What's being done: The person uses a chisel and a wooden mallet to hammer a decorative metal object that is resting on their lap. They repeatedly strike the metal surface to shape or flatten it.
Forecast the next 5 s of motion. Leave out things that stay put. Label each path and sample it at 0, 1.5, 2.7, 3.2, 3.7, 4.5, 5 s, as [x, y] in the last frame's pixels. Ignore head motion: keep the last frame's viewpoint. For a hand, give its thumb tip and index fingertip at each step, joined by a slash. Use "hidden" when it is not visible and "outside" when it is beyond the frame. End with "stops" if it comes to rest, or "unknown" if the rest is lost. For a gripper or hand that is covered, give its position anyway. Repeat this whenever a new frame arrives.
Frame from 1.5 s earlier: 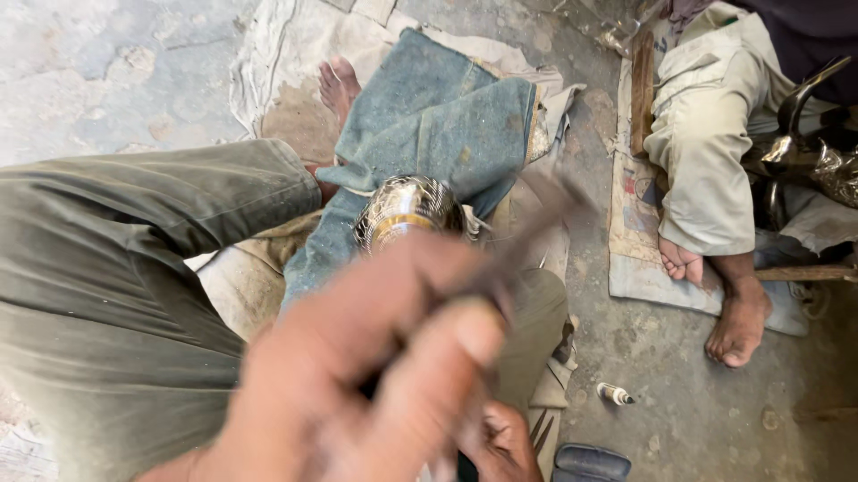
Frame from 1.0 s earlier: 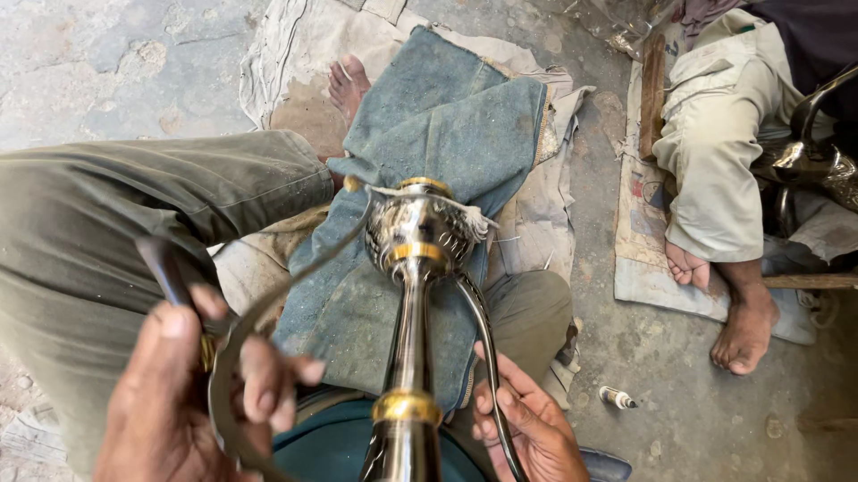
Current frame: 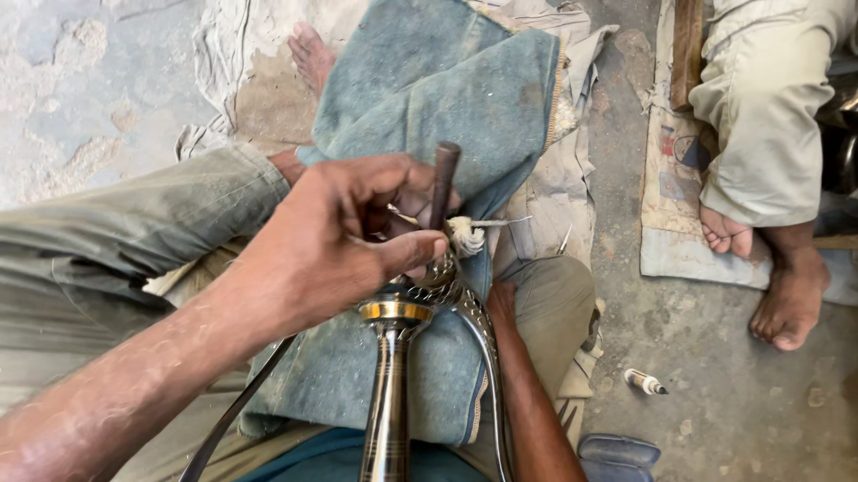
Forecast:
dark steel chisel: [441, 194] [444, 197] [452, 194] [466, 198] [316, 177] [532, 307] [540, 324]
wooden mallet stick: hidden [589, 129] [587, 163] [578, 188] [587, 340] [766, 373] [727, 380]
left hand: [433, 250]/[440, 228] [441, 244]/[429, 215] [445, 239]/[441, 205] [458, 240]/[454, 204] [335, 250]/[329, 205] [483, 282]/[559, 269] [495, 288]/[566, 288]
right hand: [462, 278]/[463, 257] [614, 202]/[614, 150] [626, 238]/[615, 178] [623, 233]/[619, 179] [557, 383]/[570, 362] [612, 404]/[642, 385] [584, 402]/[612, 384]

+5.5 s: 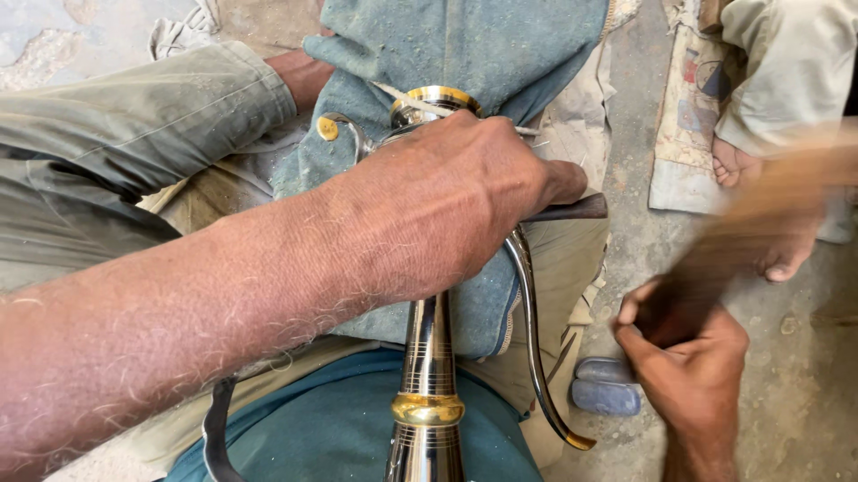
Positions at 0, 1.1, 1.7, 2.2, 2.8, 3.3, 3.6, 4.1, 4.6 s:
dark steel chisel: [552, 212] [533, 204] [530, 207] [520, 208] [512, 205] [503, 200] [494, 195] [507, 121] [549, 233]
wooden mallet stick: [737, 241] [639, 217] [785, 144] [642, 172] [645, 189] [695, 117] [826, 207] [581, 225] [637, 300]
left hand: [496, 196]/[571, 180] [490, 235]/[547, 177] [483, 233]/[540, 177] [481, 238]/[535, 183] [486, 232]/[526, 172] [481, 236]/[524, 170] [470, 238]/[486, 183] [487, 187]/[507, 126] [527, 191]/[581, 209]
right hand: [613, 316]/[638, 291] [649, 297]/[665, 260] [669, 267]/[691, 225] [659, 254]/[677, 207] [698, 279]/[699, 236] [678, 249]/[701, 187] [692, 203]/[733, 161] [623, 307]/[628, 276] [543, 334]/[568, 326]

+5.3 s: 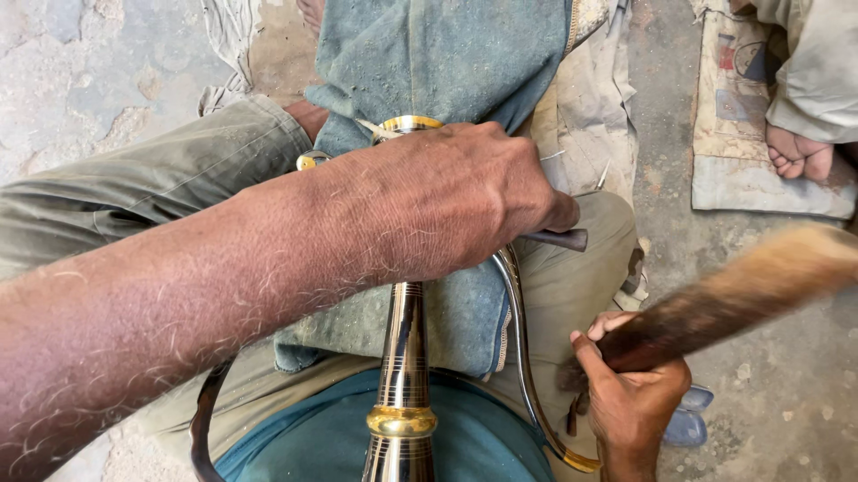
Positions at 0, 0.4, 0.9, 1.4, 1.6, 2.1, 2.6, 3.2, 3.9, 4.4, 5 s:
dark steel chisel: [547, 236] [540, 235] [538, 225] [536, 219] [532, 215] [530, 211] [540, 204] [436, 146] [530, 218] [525, 212] [519, 204]
wooden mallet stick: [711, 308] [642, 290] [718, 327] [651, 278] [642, 275] [742, 269] [662, 303] [601, 299] [778, 302] [674, 236] [681, 211]
left hand: [517, 208]/[570, 217] [504, 205]/[571, 217] [497, 192]/[559, 204] [488, 183]/[575, 188] [491, 177]/[566, 181] [484, 188]/[562, 184] [505, 197]/[572, 176] [437, 195]/[451, 144] [464, 211]/[540, 193] [481, 220]/[542, 183] [480, 230]/[533, 176]
right hand: [584, 335]/[609, 327] [583, 336]/[606, 321] [591, 324]/[620, 323] [592, 330]/[613, 303] [604, 329]/[620, 301] [625, 309]/[651, 302] [638, 267]/[659, 265] [564, 316]/[577, 304] [636, 328]/[665, 314] [635, 312]/[668, 283] [633, 303]/[673, 263]

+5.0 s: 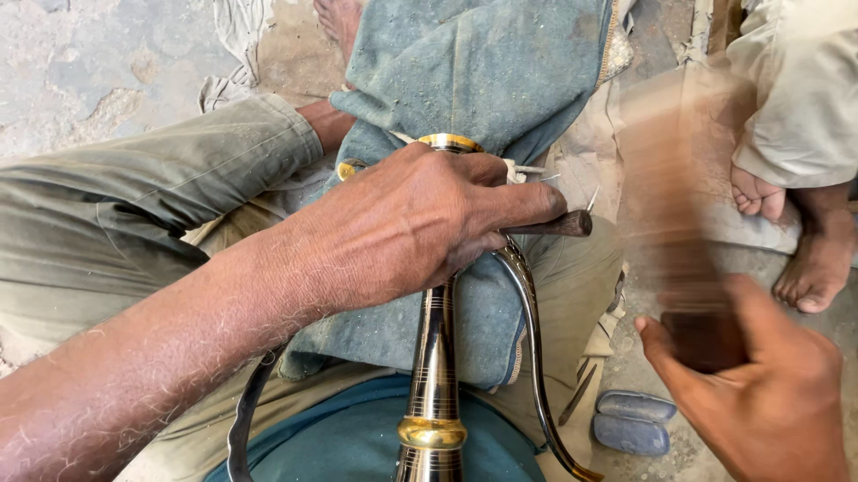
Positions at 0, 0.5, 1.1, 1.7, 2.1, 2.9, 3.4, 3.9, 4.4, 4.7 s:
dark steel chisel: [543, 225] [540, 221] [536, 225] [532, 216] [523, 220] [522, 223] [527, 218] [526, 224] [404, 212] [308, 273]
wooden mallet stick: [677, 241] [664, 227] [663, 230] [683, 217] [680, 231] [702, 224] [763, 182] [777, 182] [851, 213] [665, 242]
left hand: [503, 247]/[558, 200] [501, 246]/[562, 200] [499, 247]/[556, 203] [502, 247]/[552, 188] [499, 245]/[541, 191] [501, 247]/[548, 189] [497, 243]/[545, 184] [493, 245]/[521, 203] [419, 255]/[420, 192] [394, 449]/[373, 433]
right hand: [629, 323]/[667, 287] [658, 323]/[697, 287] [667, 324]/[703, 272] [683, 306]/[705, 270] [713, 306]/[736, 266] [727, 292]/[744, 257] [719, 297]/[767, 249] [694, 289]/[758, 237] [678, 298]/[717, 273] [598, 303]/[620, 280]

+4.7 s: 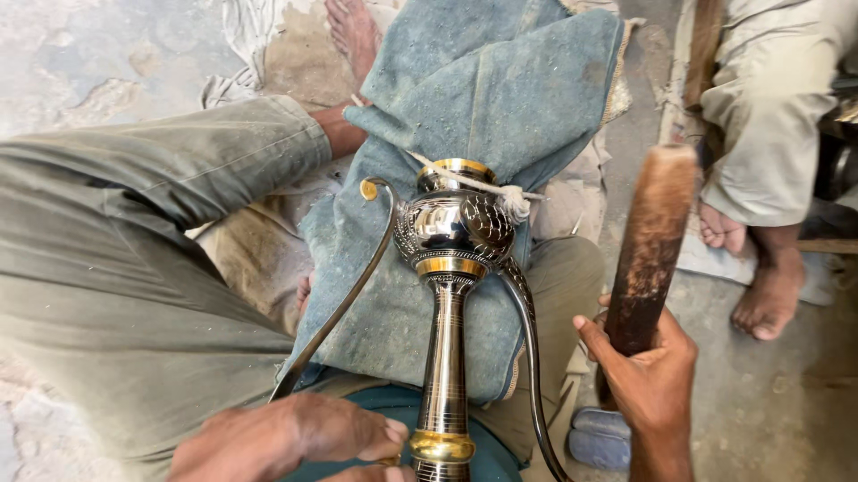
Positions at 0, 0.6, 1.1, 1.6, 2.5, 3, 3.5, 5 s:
dark steel chisel: [320, 283] [168, 358] [359, 305] [502, 166] [514, 161] [524, 166] [538, 166] [558, 172]
wooden mallet stick: [643, 268] [535, 280] [539, 291] [702, 189] [636, 110] [604, 126] [723, 142] [684, 143]
left hand: [395, 461]/[375, 445] [218, 351]/[184, 342] [382, 342]/[371, 312] [496, 212]/[494, 159] [507, 212]/[507, 158] [495, 213]/[515, 159] [517, 204]/[542, 151] [528, 203]/[561, 130]
right hand: [579, 322]/[601, 301] [510, 299]/[512, 278] [512, 305]/[518, 286] [613, 269]/[633, 236] [632, 199]/[632, 165] [632, 203]/[634, 189] [652, 223]/[672, 180] [655, 253]/[663, 210]

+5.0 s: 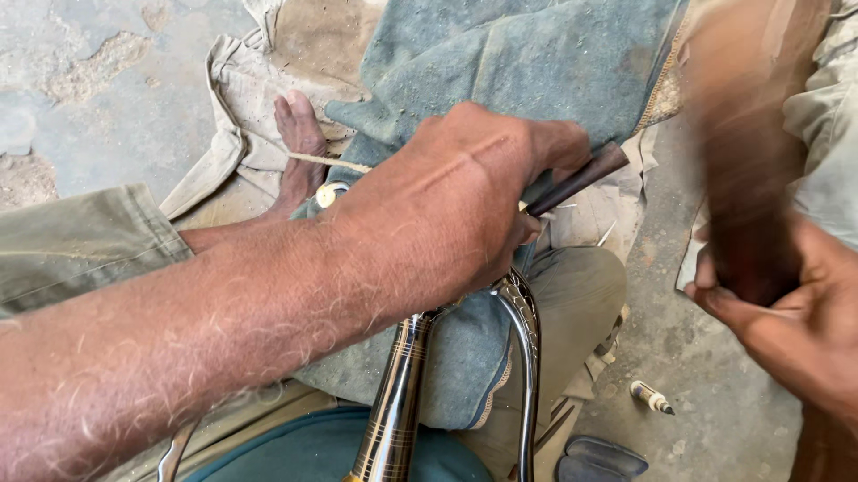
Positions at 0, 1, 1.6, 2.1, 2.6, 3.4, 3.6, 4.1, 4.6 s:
dark steel chisel: [574, 183] [573, 189] [577, 197] [574, 197] [584, 202] [591, 216] [591, 217] [592, 221] [599, 230]
wooden mallet stick: [748, 161] [718, 162] [699, 179] [730, 158] [767, 146] [772, 241] [777, 255] [782, 314] [740, 266]
left hand: [533, 216]/[584, 133] [523, 230]/[584, 160] [532, 234]/[595, 152] [541, 237]/[599, 143] [515, 226]/[580, 166] [523, 236]/[597, 177] [545, 247]/[613, 175] [550, 255]/[614, 186] [541, 269]/[615, 214]
right hand: [689, 285]/[707, 237] [675, 287]/[695, 245] [685, 299]/[693, 245] [676, 301]/[690, 264] [662, 287]/[685, 246] [652, 300]/[672, 280] [660, 323]/[683, 301] [674, 339]/[712, 313] [681, 358]/[705, 332]

